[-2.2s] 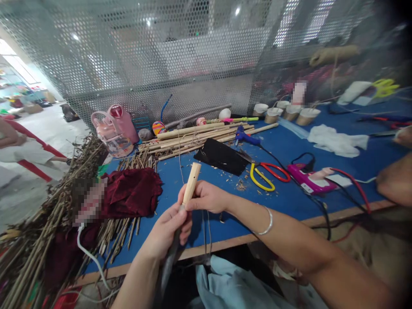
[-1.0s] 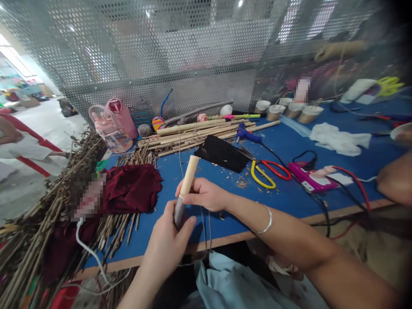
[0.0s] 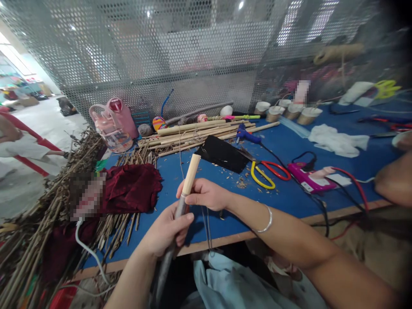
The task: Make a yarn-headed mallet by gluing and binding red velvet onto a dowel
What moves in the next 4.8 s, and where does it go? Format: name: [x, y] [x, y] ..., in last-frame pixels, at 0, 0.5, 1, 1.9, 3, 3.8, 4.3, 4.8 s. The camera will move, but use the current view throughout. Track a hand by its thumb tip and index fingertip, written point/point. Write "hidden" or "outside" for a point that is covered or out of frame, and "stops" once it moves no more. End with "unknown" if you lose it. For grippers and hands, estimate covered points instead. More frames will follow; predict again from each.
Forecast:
left hand: [195, 217]/[185, 220] [195, 217]/[185, 220] [197, 215]/[187, 216] [201, 213]/[187, 216] [197, 217]/[190, 212] [203, 226]/[185, 219] [204, 220]/[186, 218] [204, 223]/[185, 223]

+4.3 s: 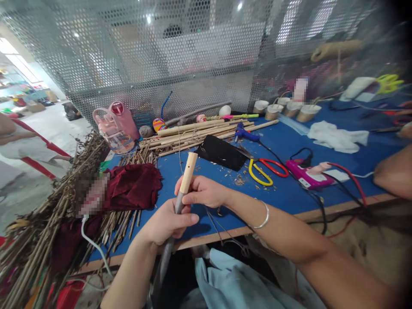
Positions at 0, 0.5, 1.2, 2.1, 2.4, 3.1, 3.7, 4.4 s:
wooden dowel wrapped in gray yarn: [174, 223] [174, 223] [176, 218] [174, 223] [175, 223] [175, 220] [182, 212] [178, 218]
left hand: [201, 214]/[184, 213] [201, 217]/[183, 217] [196, 207]/[186, 206] [199, 213]/[185, 216] [199, 215]/[188, 219] [198, 206]/[188, 210] [203, 202]/[194, 200] [203, 215]/[185, 217]
right hand: [183, 202]/[178, 193] [182, 203]/[176, 195] [181, 199]/[181, 193] [179, 203]/[177, 196] [179, 207]/[177, 199] [182, 199]/[179, 193] [190, 192]/[187, 185] [186, 200]/[180, 192]

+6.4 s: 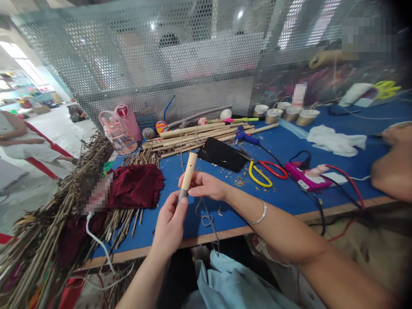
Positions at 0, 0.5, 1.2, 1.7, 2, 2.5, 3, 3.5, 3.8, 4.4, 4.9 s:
left hand: [186, 197]/[186, 197] [181, 194]/[186, 203] [184, 197]/[185, 198] [182, 196]/[176, 193] [187, 200]/[177, 196] [183, 196]/[190, 204] [182, 194]/[187, 200] [189, 202]/[184, 196] [188, 198]/[184, 189] [182, 193]/[186, 196] [186, 193]/[189, 200]

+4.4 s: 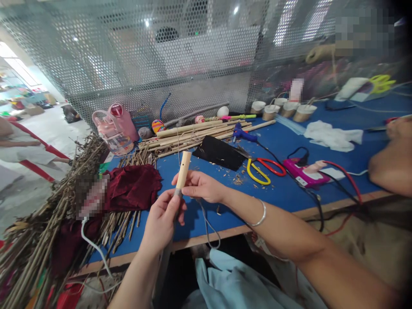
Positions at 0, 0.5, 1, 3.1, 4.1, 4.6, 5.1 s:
wooden dowel wrapped in gray yarn: [172, 220] [174, 222] [174, 222] [155, 200] hidden hidden hidden
small ball of gray yarn: [181, 122] [181, 122] [181, 122] [181, 122] [177, 110] [186, 135] [202, 154]
left hand: [179, 195]/[183, 197] [183, 194]/[186, 201] [187, 201]/[182, 195] [153, 199]/[153, 193] unknown
right hand: [182, 192]/[177, 184] [182, 190]/[177, 187] [181, 191]/[180, 189] [180, 138]/[184, 141] [176, 91]/[176, 94] [168, 115]/[171, 120] [193, 152]/[197, 147]

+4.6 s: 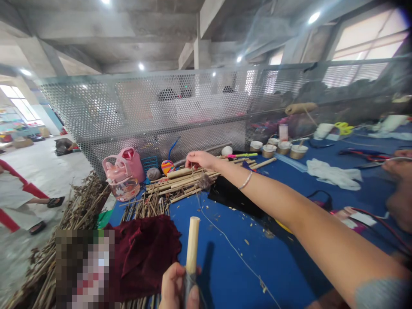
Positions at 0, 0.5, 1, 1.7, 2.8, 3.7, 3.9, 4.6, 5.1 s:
small ball of gray yarn: [205, 181] [217, 197] [212, 242] [223, 252] [180, 280] [191, 289] [185, 297] outside outside
right hand: [186, 161]/[189, 166] [208, 196]/[211, 190] [203, 219]/[211, 229] [227, 227]/[226, 240] outside/[194, 283] outside/[203, 302] [261, 263]/[252, 264] outside outside/[221, 264]

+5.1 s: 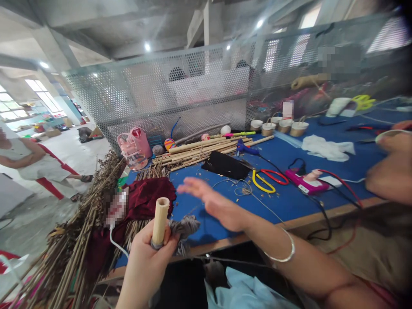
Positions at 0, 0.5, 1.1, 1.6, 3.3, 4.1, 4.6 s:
wooden dowel wrapped in gray yarn: [155, 249] [146, 250] [148, 250] [154, 247] [179, 229] [179, 227] [175, 227]
small ball of gray yarn: [185, 228] [174, 227] [179, 232] [183, 229] [189, 139] stops
left hand: [174, 235]/[161, 245] [165, 232]/[153, 244] [165, 233]/[154, 244] [170, 231]/[160, 242] [198, 224]/[184, 230] [186, 177]/[189, 191] [183, 197]/[180, 185]
right hand: [206, 198]/[190, 187] [257, 139]/[257, 140] [253, 163]/[252, 180] [207, 223]/[195, 189] [189, 151]/[191, 149] [191, 209]/[190, 201] [211, 192]/[213, 204]

